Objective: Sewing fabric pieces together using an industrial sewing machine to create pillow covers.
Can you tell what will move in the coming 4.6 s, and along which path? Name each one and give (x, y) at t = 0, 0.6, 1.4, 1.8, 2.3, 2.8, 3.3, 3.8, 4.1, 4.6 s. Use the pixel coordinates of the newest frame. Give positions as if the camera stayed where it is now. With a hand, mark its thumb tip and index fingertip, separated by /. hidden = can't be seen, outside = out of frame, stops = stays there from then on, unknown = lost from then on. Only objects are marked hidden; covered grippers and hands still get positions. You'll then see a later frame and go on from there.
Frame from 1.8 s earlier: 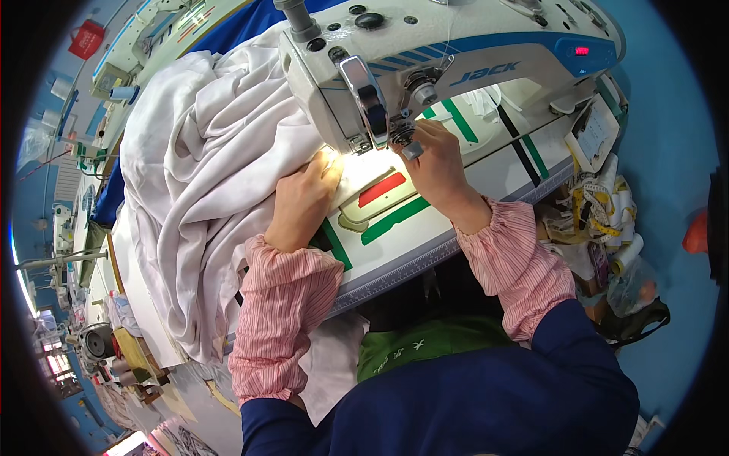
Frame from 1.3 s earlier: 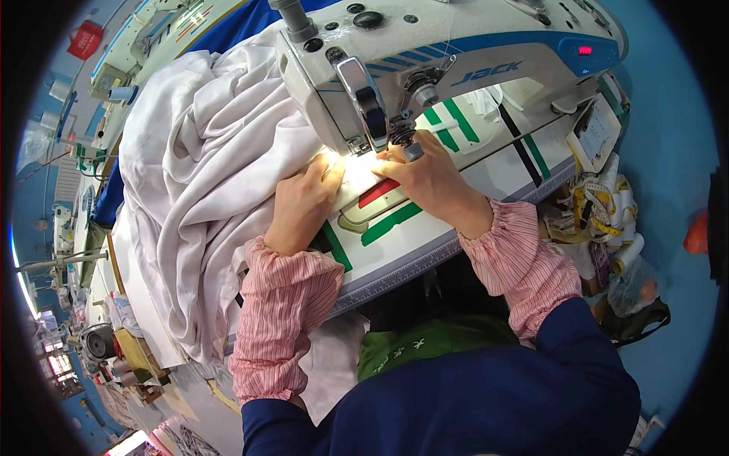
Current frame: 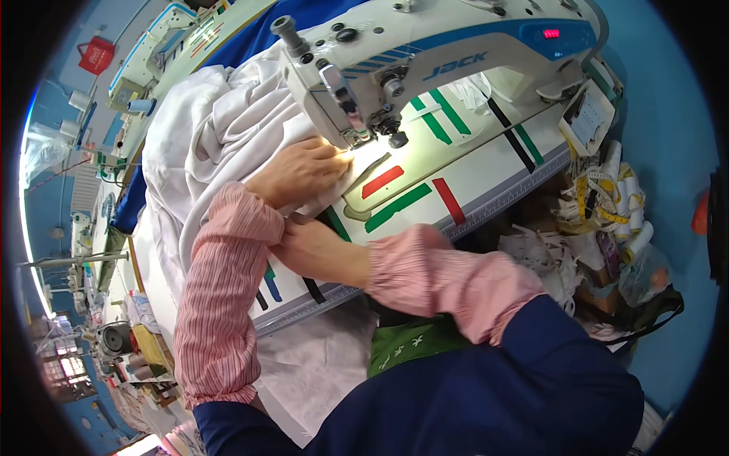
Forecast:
pale lilac fabric pillow cover: (228, 142) (256, 192) (239, 176) (249, 207) (274, 240) (285, 216) (273, 191) (268, 180) (255, 173) (249, 172)
left hand: (326, 182)/(339, 172) (372, 198)/(371, 175) (328, 160)/(329, 156) (335, 272)/(330, 247) (393, 350)/(382, 363) (423, 324)/(407, 324) (399, 241)/(393, 211) (367, 203)/(379, 188) (355, 203)/(373, 193) (355, 197)/(362, 189)
right hand: (280, 250)/(274, 243) (449, 265)/(443, 261) (406, 220)/(399, 215) (400, 205)/(395, 200) (395, 275)/(374, 267) (437, 288)/(429, 286) (438, 280)/(432, 276) (423, 243)/(416, 237) (410, 216)/(406, 211) (400, 195)/(393, 191)

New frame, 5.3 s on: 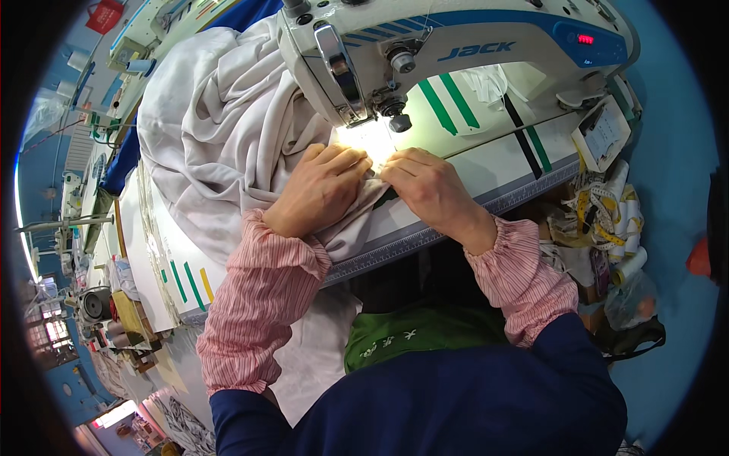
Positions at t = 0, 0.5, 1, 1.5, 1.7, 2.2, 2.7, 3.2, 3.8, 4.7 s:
pale lilac fabric pillow cover: (233, 142) (231, 136) (230, 134) (208, 119) (231, 116) (230, 124) (228, 123) (229, 125) (228, 122) (206, 192)
left hand: (356, 180)/(371, 165) (347, 165)/(362, 150) (357, 171)/(363, 157) (281, 139)/(294, 126) (331, 160)/(338, 141) (357, 174)/(363, 153) (351, 160)/(354, 138) (350, 159)/(352, 138) (350, 160)/(349, 142) (231, 320)/(219, 297)
right hand: (398, 182)/(391, 176) (392, 170)/(384, 164) (398, 152)/(386, 147) (382, 152)/(389, 149) (388, 158)/(394, 151) (387, 155)/(386, 146) (383, 152)/(387, 140) (398, 121)/(400, 119) (395, 127)/(407, 122) (412, 123)/(410, 117)

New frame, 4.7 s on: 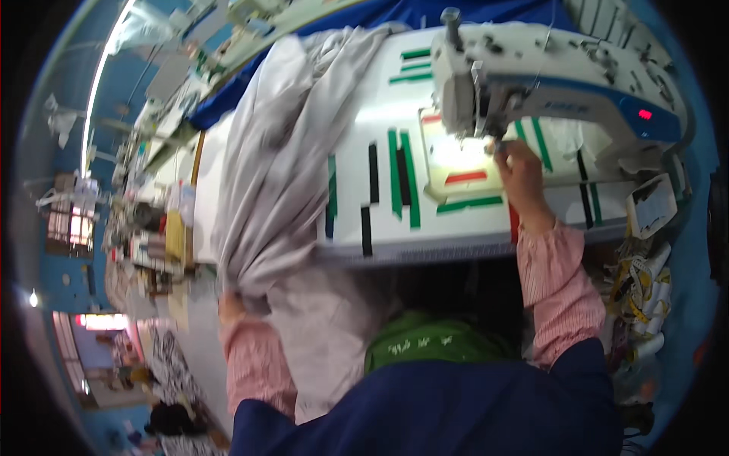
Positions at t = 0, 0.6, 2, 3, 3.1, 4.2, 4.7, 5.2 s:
pale lilac fabric pillow cover: (285, 160) (285, 436) hidden hidden hidden hidden hidden hidden
pale lilac fabric pillow cover: hidden hidden (322, 314) (332, 328) (334, 328) (311, 342) (261, 388) (400, 359)
left hand: (273, 278)/(269, 254) (361, 370)/(360, 367) (387, 331)/(388, 329) (323, 289)/(318, 275) (323, 287)/(317, 272) (292, 330)/(284, 328) (195, 407)/(185, 397) (416, 291)/(416, 291)
right hand: (489, 150)/(489, 144) (485, 148)/(486, 139) (473, 216)/(468, 211) (475, 217)/(470, 210) unknown

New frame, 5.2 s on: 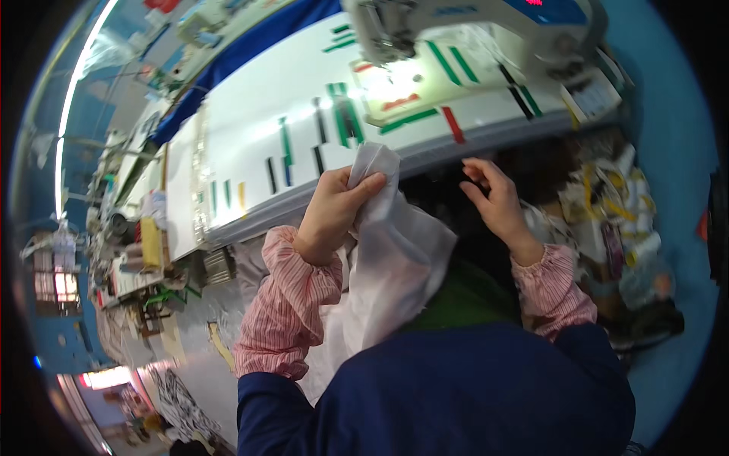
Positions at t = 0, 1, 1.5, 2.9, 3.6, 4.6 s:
pale lilac fabric pillow cover: (382, 262) (407, 251) (397, 253) (396, 239) (397, 229) (422, 249)
left hand: (380, 177)/(382, 186) (405, 197)/(420, 210) (422, 240)/(440, 246) (437, 248)/(446, 241) (432, 242)/(440, 233) (434, 220)/(441, 217)
right hand: (462, 187)/(463, 171) (422, 197)/(429, 189) (444, 250)/(444, 233) (444, 240)/(448, 228) (444, 234)/(448, 222) (442, 229)/(446, 224)

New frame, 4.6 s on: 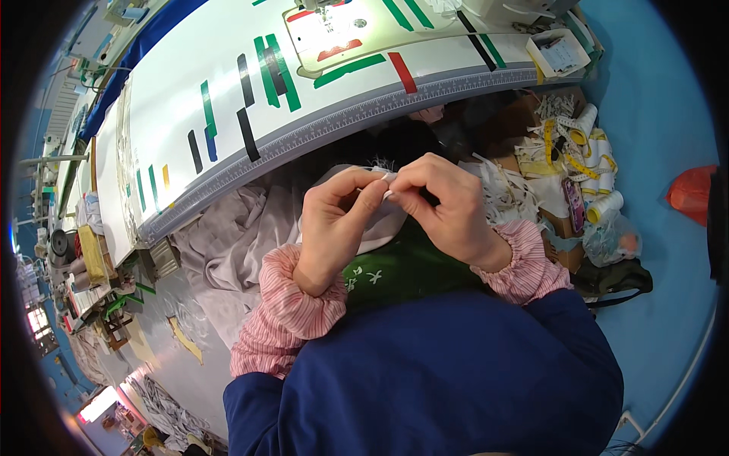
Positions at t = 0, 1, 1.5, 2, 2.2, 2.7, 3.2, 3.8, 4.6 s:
pale lilac fabric pillow cover: (370, 222) (220, 235) (140, 169) (371, 190) (388, 188) (373, 198) (370, 199) (375, 203) (367, 211)
left hand: (382, 186)/(390, 181) (100, 389)/(91, 382) unknown

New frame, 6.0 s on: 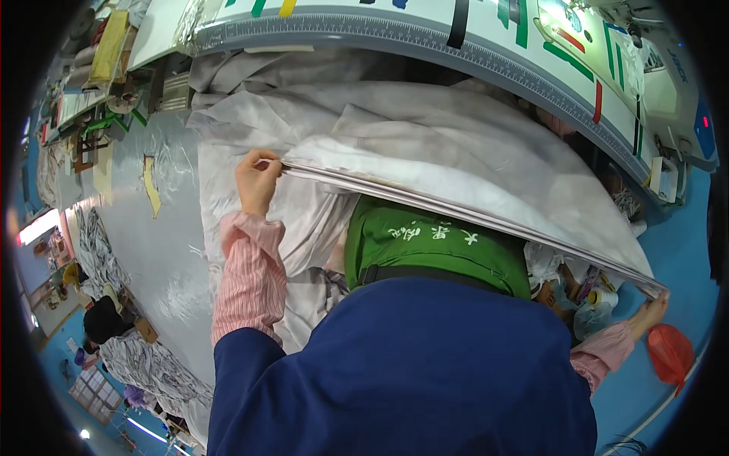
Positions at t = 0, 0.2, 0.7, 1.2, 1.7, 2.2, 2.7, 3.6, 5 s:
pale lilac fabric pillow cover: (444, 165) (437, 160) (444, 153) (449, 156) (445, 146) (483, 157) (529, 166) (495, 173) (418, 122)
left hand: (273, 161)/(274, 155) (270, 150)/(273, 145) (275, 123)/(287, 116) (273, 98)/(277, 91) (166, 1)/outside unknown
right hand: (666, 294)/(664, 292) (652, 295)/(649, 293) (639, 303)/(636, 302) (633, 300)/(630, 300) (594, 269)/(594, 270) (468, 123)/outside (509, 187)/(521, 183) (544, 232)/(548, 223) (603, 190)/(604, 192)

